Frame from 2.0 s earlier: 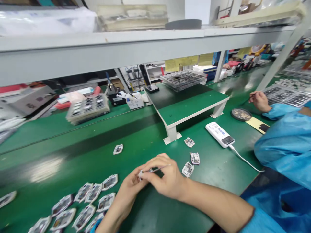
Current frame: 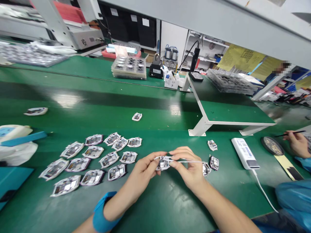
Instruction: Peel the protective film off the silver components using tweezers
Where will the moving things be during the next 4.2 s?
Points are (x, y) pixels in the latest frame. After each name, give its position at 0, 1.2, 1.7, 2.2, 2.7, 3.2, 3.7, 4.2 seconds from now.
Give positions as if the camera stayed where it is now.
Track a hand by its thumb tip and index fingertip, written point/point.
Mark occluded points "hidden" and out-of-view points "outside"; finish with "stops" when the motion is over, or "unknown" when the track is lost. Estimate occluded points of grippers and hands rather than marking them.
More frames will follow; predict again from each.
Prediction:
metal tweezers: (185, 161) (186, 153) (188, 151) (189, 155) (188, 153) (188, 154) (188, 155) (185, 154)
left hand: (164, 157)/(167, 155) (168, 162)/(168, 154) (168, 163)/(169, 155) (168, 164)/(169, 155) (166, 164)/(169, 155) (168, 158)/(168, 154) (164, 155)/(168, 155) (165, 157)/(169, 158)
right hand: (170, 161)/(170, 161) (174, 154)/(175, 155) (174, 153)/(175, 154) (174, 156)/(175, 157) (174, 155)/(174, 156) (172, 156)/(174, 157) stops

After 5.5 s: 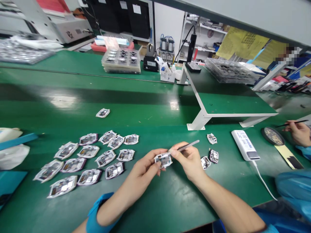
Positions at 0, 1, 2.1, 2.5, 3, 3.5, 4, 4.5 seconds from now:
metal tweezers: (184, 148) (183, 149) (186, 149) (184, 151) (183, 155) (184, 161) (183, 153) (183, 151)
silver and white component: (163, 160) (162, 161) (162, 161) (160, 164) (157, 167) stops
left hand: (165, 161)/(168, 153) (162, 159)/(167, 154) (161, 154)/(166, 151) (162, 153)/(164, 157) (162, 153)/(164, 157) (163, 155)/(164, 159) (164, 155)/(164, 160) (165, 155)/(164, 161)
right hand: (170, 150)/(171, 152) (169, 152)/(171, 152) (171, 150)/(172, 148) (168, 154)/(169, 153) (166, 158)/(167, 159) (166, 163)/(166, 165) (168, 156)/(168, 157) (168, 156)/(169, 154)

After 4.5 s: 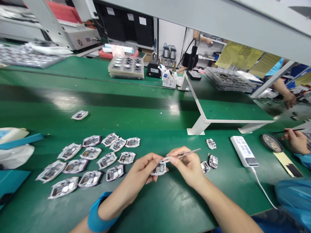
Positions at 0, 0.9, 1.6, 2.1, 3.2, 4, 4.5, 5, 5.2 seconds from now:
metal tweezers: (183, 155) (182, 158) (185, 157) (184, 157) hidden hidden (193, 150) (181, 165) (186, 153)
silver and white component: (159, 168) (158, 168) (158, 165) (159, 164) (142, 114) stops
silver and white component: (211, 144) (211, 144) (211, 144) (211, 144) (211, 144) (199, 148) (164, 158) stops
left hand: (166, 158)/(164, 165) (166, 157)/(164, 163) (165, 158)/(167, 159) (165, 161)/(167, 159) (199, 145)/(201, 140) (206, 154)/(203, 147) (173, 166)/(169, 153) (167, 167)/(167, 156) (169, 167)/(167, 155)

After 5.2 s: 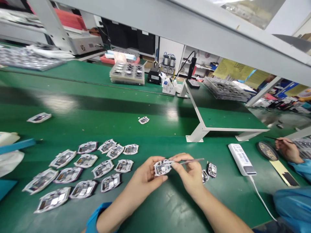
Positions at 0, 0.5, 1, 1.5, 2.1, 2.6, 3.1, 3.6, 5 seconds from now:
left hand: (169, 176)/(167, 163) (164, 164)/(165, 164) (164, 162)/(167, 161) (165, 168)/(166, 161) (165, 170)/(167, 161) (165, 169)/(167, 161) (166, 170)/(167, 161) (167, 164)/(166, 162) (167, 171)/(171, 164)

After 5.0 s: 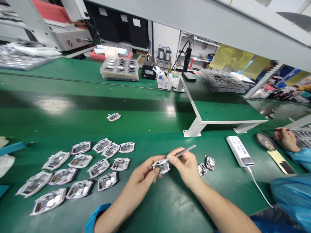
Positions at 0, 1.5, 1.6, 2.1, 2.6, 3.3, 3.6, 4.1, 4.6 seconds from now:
metal tweezers: (180, 153) (181, 157) (181, 158) (183, 173) (183, 176) (179, 161) (180, 159) (179, 161) (182, 160)
silver and white component: (161, 166) (158, 169) (157, 170) (155, 171) (156, 171) (158, 172) (158, 171) (157, 171) (159, 168)
left hand: (162, 167)/(167, 160) (160, 158)/(163, 163) (160, 158)/(162, 164) (158, 158)/(160, 162) (158, 160)/(162, 165) (163, 162)/(162, 169) (164, 160)/(161, 168) (163, 161)/(160, 169) (163, 162)/(164, 162)
right hand: (168, 156)/(169, 157) (167, 159)/(167, 159) (166, 162)/(166, 161) (164, 171)/(161, 172) (164, 174)/(162, 176) (166, 164)/(165, 164) (166, 162)/(165, 162) (165, 163)/(164, 165) (168, 160)/(167, 163)

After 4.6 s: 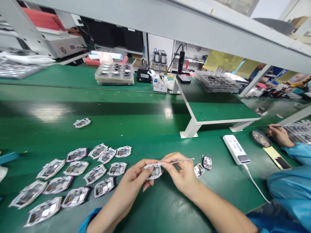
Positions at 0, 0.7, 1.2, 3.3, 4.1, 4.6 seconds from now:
metal tweezers: (177, 161) (178, 161) (177, 165) hidden (184, 156) (174, 167)
silver and white component: (154, 171) (152, 169) (152, 169) (130, 119) stops
silver and white component: (199, 170) (199, 170) (199, 170) (199, 170) (157, 162) (154, 167)
left hand: (158, 164)/(160, 165) (158, 164)/(159, 166) (158, 165)/(159, 164) (200, 180)/(199, 163) (162, 169)/(156, 156) (159, 176)/(156, 158)

